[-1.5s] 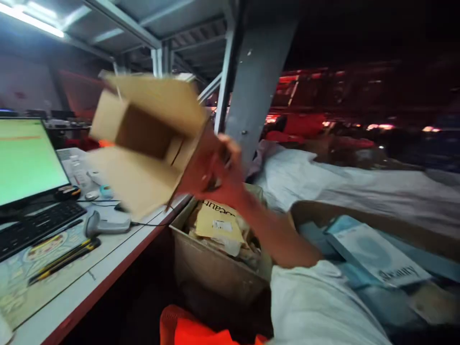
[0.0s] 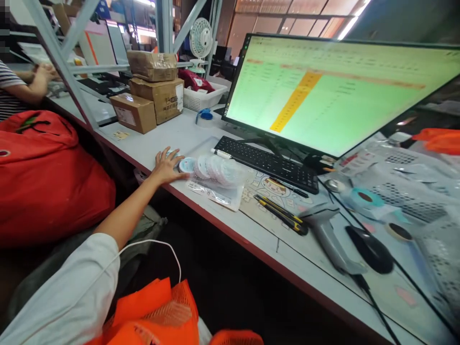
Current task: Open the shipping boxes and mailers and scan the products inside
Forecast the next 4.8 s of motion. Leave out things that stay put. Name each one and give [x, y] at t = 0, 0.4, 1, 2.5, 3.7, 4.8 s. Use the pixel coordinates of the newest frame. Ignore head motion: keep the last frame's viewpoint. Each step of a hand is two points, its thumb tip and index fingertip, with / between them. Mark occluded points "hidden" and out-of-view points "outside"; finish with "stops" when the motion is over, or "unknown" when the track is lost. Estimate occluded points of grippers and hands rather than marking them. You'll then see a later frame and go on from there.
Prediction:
round white and blue tin: [188, 166] [185, 166] [186, 166] [167, 159] [167, 159] [176, 165]
round white and blue tin: [203, 167] [203, 167] [202, 166] [193, 162] [234, 199] [177, 158]
round white and blue tin: hidden hidden hidden [221, 174] [221, 174] [209, 157]
grey barcode scanner: [331, 238] [331, 238] [331, 238] [331, 238] [304, 229] [337, 237]
left hand: [187, 173]/[184, 158] [185, 176]/[183, 158] [187, 174]/[183, 158] [199, 173]/[196, 149] [233, 215]/[232, 193] [181, 173]/[174, 149]

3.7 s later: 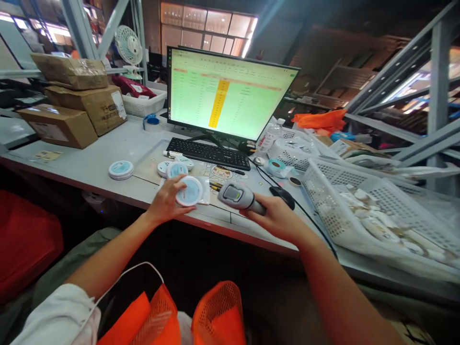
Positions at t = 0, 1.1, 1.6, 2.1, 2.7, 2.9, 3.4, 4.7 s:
round white and blue tin: [121, 170] [130, 174] [128, 172] [129, 175] hidden hidden hidden hidden
round white and blue tin: [189, 191] [130, 166] [129, 167] [130, 170] hidden hidden hidden hidden
round white and blue tin: [177, 172] [161, 159] [127, 160] [128, 163] hidden hidden hidden hidden
round white and blue tin: [164, 169] hidden [153, 163] [158, 159] [126, 157] [126, 157] hidden hidden
round white and blue tin: [185, 163] [185, 163] [185, 163] [185, 163] [180, 160] [185, 162] [113, 150] [142, 138]
grey barcode scanner: [240, 197] [266, 197] stops
left hand: [192, 204]/[185, 186] [138, 181]/[125, 159] [136, 177]/[122, 158] [137, 179]/[121, 159] [137, 180]/[112, 153] [137, 179]/[111, 153] [138, 179]/[106, 154] [134, 177]/[117, 158]
right hand: [243, 210]/[243, 207] [154, 169]/[161, 155] [145, 168]/[148, 157] [151, 164]/[157, 156] [174, 163]/[180, 152] [185, 168]/[190, 159] [117, 171]/[116, 150] [144, 147]/[152, 140]

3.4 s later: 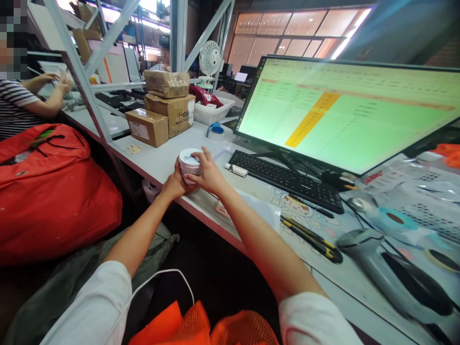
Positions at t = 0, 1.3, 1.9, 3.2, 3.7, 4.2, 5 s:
round white and blue tin: [190, 157] [226, 152] [231, 163] hidden hidden hidden hidden
black computer mouse: [415, 287] [415, 287] [415, 287] [415, 287] [415, 287] [427, 280] [414, 275]
left hand: [198, 187]/[176, 157] [195, 184]/[185, 162] [204, 186]/[195, 161] [108, 268]/[80, 230] unknown
right hand: [186, 177]/[189, 156] [221, 160]/[225, 153] [224, 158]/[228, 157] [149, 257]/[148, 224] [369, 224]/[358, 215] [421, 280]/[428, 266] [405, 276]/[405, 259]

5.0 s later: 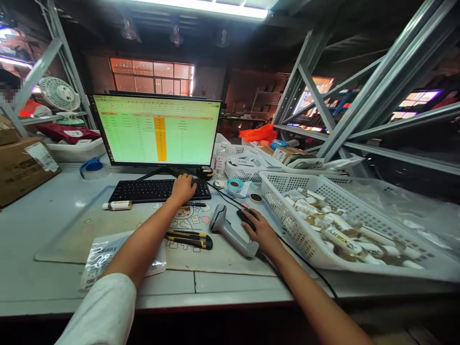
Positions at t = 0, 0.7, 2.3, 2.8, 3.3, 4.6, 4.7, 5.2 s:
grey barcode scanner: [231, 231] [231, 231] [231, 231] [231, 231] [227, 226] [167, 211] [169, 210] [171, 208]
small white-capped bottle: [119, 205] [119, 205] [119, 205] [119, 205] [122, 205] [135, 215] [136, 216] [125, 212]
left hand: [195, 183]/[193, 181] [197, 194]/[195, 190] unknown
right hand: [243, 222]/[241, 210] [242, 221]/[240, 210] [241, 223]/[238, 211] [240, 223]/[237, 211] [228, 229]/[231, 215] [169, 223]/[173, 221] [170, 223]/[172, 221] [172, 219]/[176, 217]

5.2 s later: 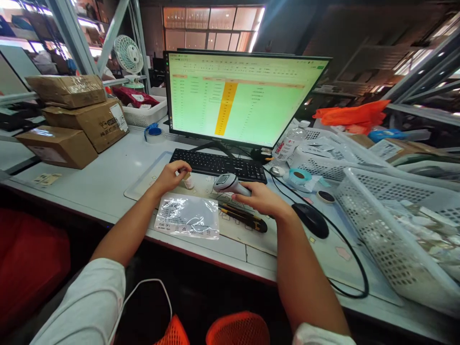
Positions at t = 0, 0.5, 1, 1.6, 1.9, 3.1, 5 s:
grey barcode scanner: [231, 185] [230, 188] [240, 208] stops
beauty face mask pouch: [188, 216] [188, 216] [164, 231] [215, 294] [222, 315] hidden outside
left hand: [188, 172]/[191, 173] [194, 252]/[205, 221] [162, 224]/[162, 224] [182, 245]/[183, 238] [203, 267]/[186, 266] unknown
right hand: [233, 196]/[233, 195] [233, 201]/[234, 186] [223, 231]/[211, 196] [260, 248]/[254, 240] [266, 280]/[249, 233] [292, 258]/[274, 241] [209, 316]/[228, 289]

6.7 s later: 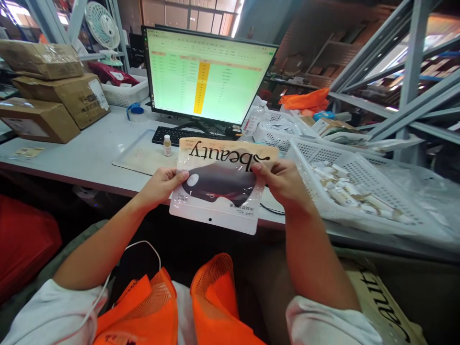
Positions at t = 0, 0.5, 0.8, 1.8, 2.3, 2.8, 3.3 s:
beauty face mask pouch: [219, 184] [123, 162] [120, 156] stops
left hand: [191, 171]/[190, 181] [110, 154]/[103, 149] [135, 129]/[134, 126] [169, 142]/[171, 138] stops
right hand: [252, 162]/[256, 175] [254, 173]/[259, 164] [256, 173]/[260, 164] [260, 174]/[260, 169] stops

